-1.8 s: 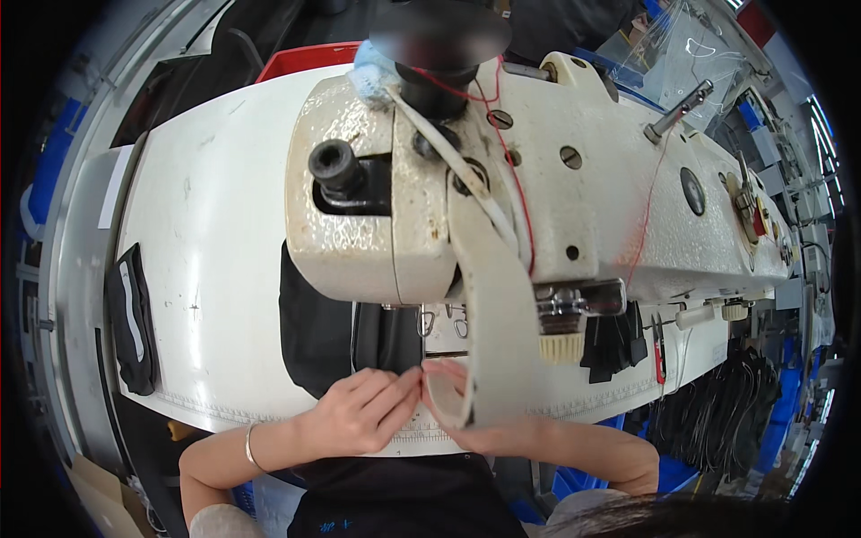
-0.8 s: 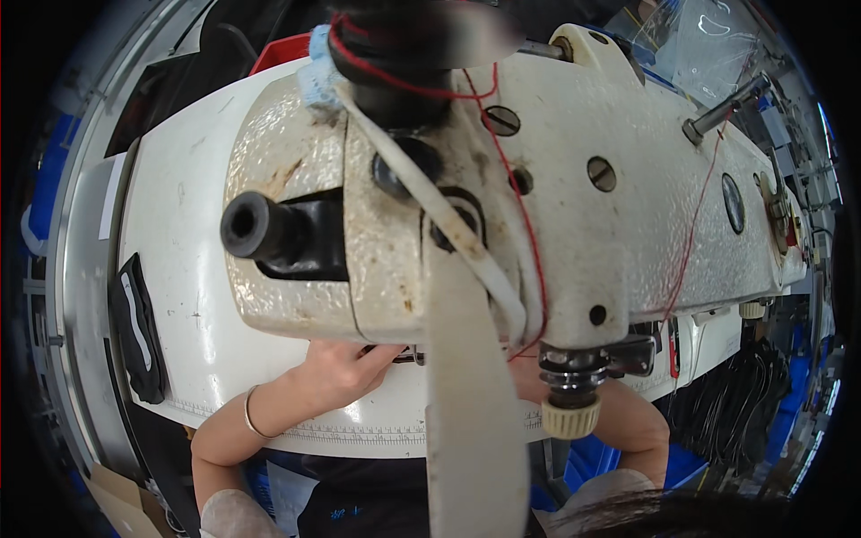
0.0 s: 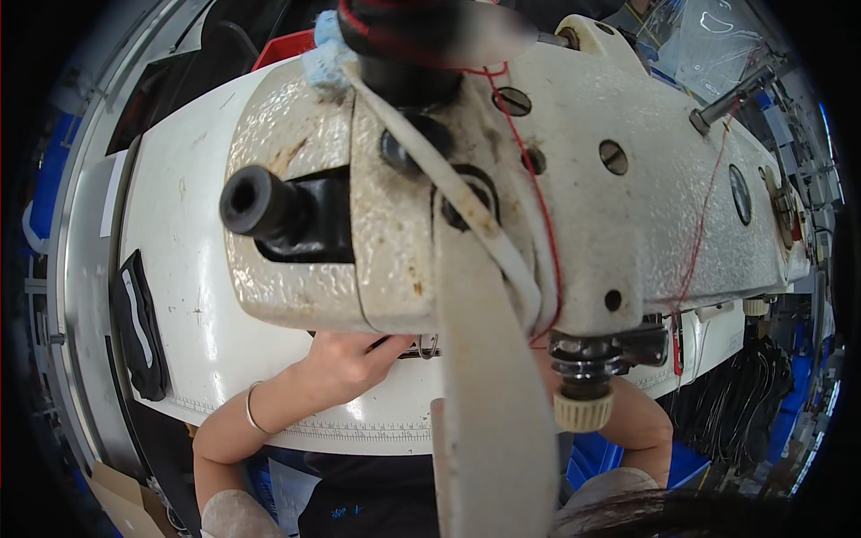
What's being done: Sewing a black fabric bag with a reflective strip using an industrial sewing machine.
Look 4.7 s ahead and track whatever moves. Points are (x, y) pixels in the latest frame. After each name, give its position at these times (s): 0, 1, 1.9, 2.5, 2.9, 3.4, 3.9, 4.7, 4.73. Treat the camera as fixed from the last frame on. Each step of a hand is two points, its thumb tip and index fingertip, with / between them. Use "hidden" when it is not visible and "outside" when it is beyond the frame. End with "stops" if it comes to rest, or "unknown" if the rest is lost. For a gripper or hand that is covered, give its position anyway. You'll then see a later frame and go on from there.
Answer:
black fabric bag with reflective strip: hidden (300, 294) (332, 175) (315, 342) (374, 390) (375, 402) (488, 508) (621, 397) (622, 393)
left hand: (387, 346)/(408, 333) (392, 343)/(411, 326) (405, 283)/(415, 253) (363, 356)/(366, 342) (311, 341)/(307, 320) (277, 347)/(270, 336) (343, 485)/(346, 390) (481, 493)/(482, 480) (494, 517)/(498, 504)
right hand: (458, 343)/(444, 331) (438, 347)/(423, 323) (475, 295)/(472, 289) (404, 382)/(405, 372) (469, 374)/(489, 366) (470, 376)/(490, 318) (505, 517)/(524, 501) (591, 410)/(604, 393) (594, 407)/(606, 391)

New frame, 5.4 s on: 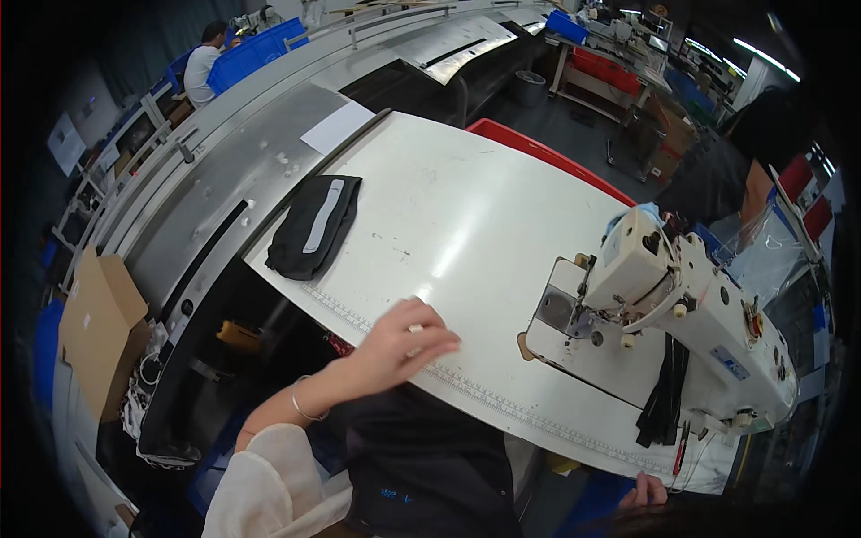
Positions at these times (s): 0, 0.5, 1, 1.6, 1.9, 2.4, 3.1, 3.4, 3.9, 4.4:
black fabric bag with reflective strip: (313, 226) (318, 257) (461, 343) (449, 323) (468, 346) (501, 345) (508, 325) (523, 326) (533, 314) (533, 314)
left hand: (449, 347)/(459, 339) (305, 246)/(318, 228) (526, 338)/(527, 315) (482, 302)/(485, 292) (532, 296)/(538, 291) (570, 295)/(577, 287) (566, 284)/(578, 277) (534, 279)/(547, 270) (600, 404)/(624, 396) (666, 417)/(667, 407)
right hand: (632, 492)/(638, 478) (427, 367)/(432, 296) (457, 368)/(448, 394) (485, 347)/(479, 316) (479, 393)/(477, 361) (525, 389)/(528, 361) (541, 391)/(541, 372) (603, 367)/(604, 362) (666, 323)/(669, 319) (661, 492)/(656, 472)

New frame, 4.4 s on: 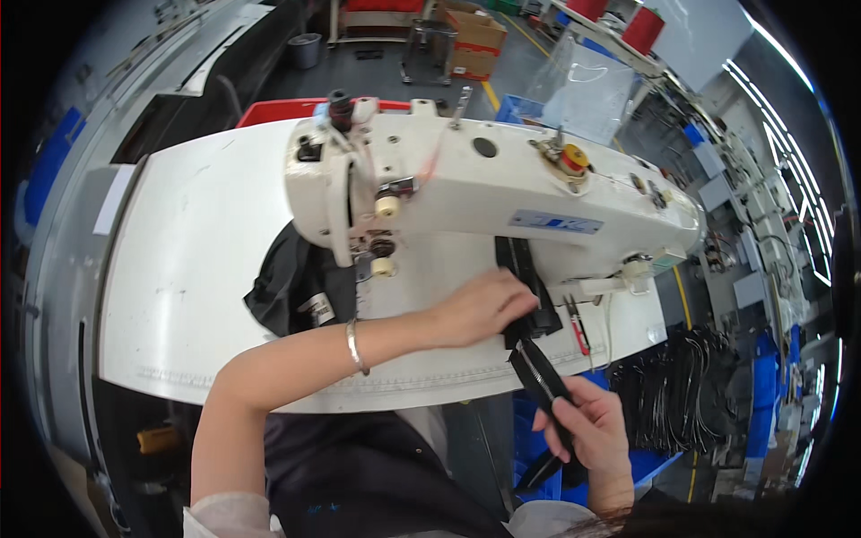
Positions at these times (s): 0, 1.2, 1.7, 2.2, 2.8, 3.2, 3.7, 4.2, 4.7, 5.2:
black fabric bag with reflective strip: (303, 282) (303, 282) (303, 282) (281, 263) (237, 270) (236, 272) (236, 275) (238, 276) (240, 281) (252, 269)
black zipper strip: (545, 390) (342, 443) (366, 445) (366, 347) (361, 351) (358, 353) (359, 358) (360, 363) (358, 358) (354, 342)
left hand: (525, 311)/(526, 296) (148, 374)/(156, 374) (339, 408)/(347, 409) (331, 311)/(329, 296) (314, 325)/(329, 300) (319, 322)/(337, 303) (316, 327)/(337, 305) (317, 331)/(340, 310) (331, 324)/(346, 305) (328, 319)/(337, 302)
right hand: (559, 403)/(540, 381) (613, 403)/(601, 405) (367, 446)/(353, 429) (386, 321)/(369, 291) (378, 339)/(369, 324) (371, 341)/(371, 334) (373, 340)/(368, 321) (374, 346)/(346, 332) (376, 335)/(346, 325) (369, 317)/(357, 301)

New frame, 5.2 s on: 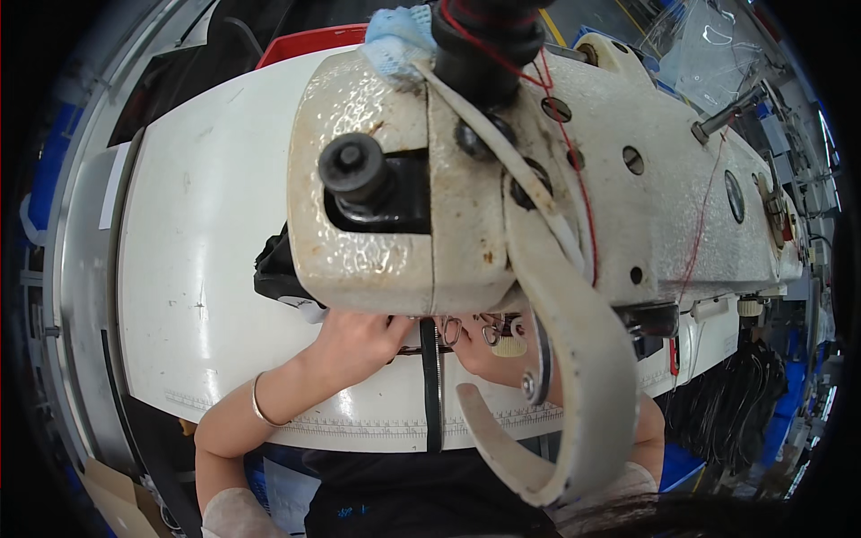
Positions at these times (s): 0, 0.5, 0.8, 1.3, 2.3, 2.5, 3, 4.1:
black fabric bag with reflective strip: (282, 272) (279, 265) (298, 261) (313, 272) (294, 324) (312, 335) (312, 336) (340, 304)
black zipper strip: (430, 370) (434, 370) (434, 363) (432, 368) (432, 384) (432, 387) (432, 388) (429, 396)
left hand: (393, 333)/(405, 311) (390, 320)/(407, 298) (394, 333)/(399, 311) (400, 321)/(397, 304) (392, 364)/(410, 330) (398, 368)/(415, 339) (398, 374)/(416, 349) (387, 409)/(370, 408)
right hand: (450, 334)/(433, 313) (471, 324)/(461, 311) (488, 319)/(483, 314) (451, 331)/(434, 314) (454, 375)/(451, 365) (453, 377)/(444, 361) (461, 376)/(448, 357) (425, 470)/(409, 430)

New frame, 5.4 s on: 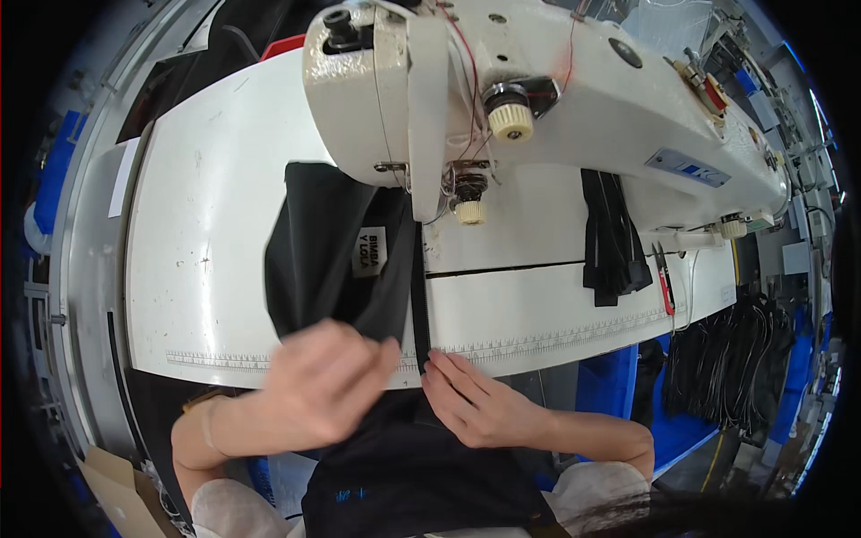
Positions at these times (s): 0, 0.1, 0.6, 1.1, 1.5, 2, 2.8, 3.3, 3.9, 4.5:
black fabric bag with reflective strip: (339, 258) (353, 275) (351, 275) (341, 260) (355, 277) (357, 282) (410, 295) (420, 299) (419, 283) (287, 89)
black zipper strip: (420, 309) (423, 315) (424, 315) (421, 311) (425, 299) (426, 296) (447, 324) (450, 330) (450, 306) (457, 324)
left hand: (361, 359)/(380, 335) (387, 383)/(408, 361) (387, 390)/(408, 364) (360, 378)/(380, 355) (393, 388)/(411, 364) (396, 389)/(414, 362) (383, 281)/(400, 262) (369, 282)/(388, 264) (375, 276)/(403, 244) (367, 248)/(379, 235)
right hand: (454, 406)/(439, 378) (455, 407)/(439, 378) (453, 407)/(439, 381) (453, 410)/(438, 383) (450, 414)/(438, 386) (449, 413)/(437, 385) (437, 304)/(417, 274) (437, 298)/(430, 280) (464, 282)/(466, 251) (448, 265)/(444, 252)

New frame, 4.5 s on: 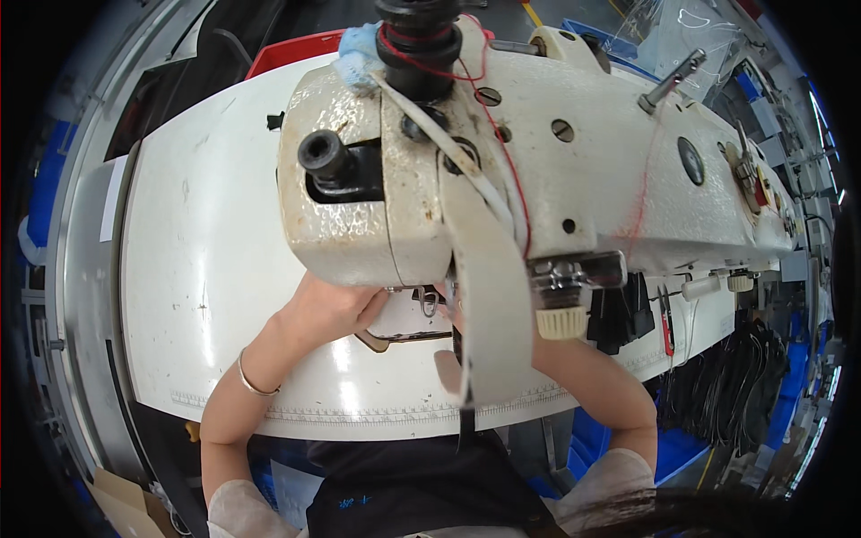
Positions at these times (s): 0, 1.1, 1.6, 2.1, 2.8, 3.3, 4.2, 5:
black fabric bag with reflective strip: (276, 122) (261, 320) (262, 334) (264, 251) (272, 253) (280, 299) (282, 266) (279, 241)
black zipper strip: (461, 370) (400, 366) (395, 371) (419, 353) (424, 335) (402, 380) (402, 380) (412, 342)
left hand: (370, 298)/(382, 285) (345, 342)/(332, 306) (371, 329)/(376, 306) (379, 221)/(399, 197) (304, 322)/(309, 296) (209, 324)/(228, 306) (328, 297)/(320, 268) (384, 290)/(387, 269)
right hand: (453, 312)/(449, 300) (353, 301)/(357, 309) (403, 358)/(390, 347) (445, 314)/(420, 285) (446, 413)/(422, 392) (336, 305)/(330, 277) (392, 296)/(376, 271) (406, 418)/(398, 373)

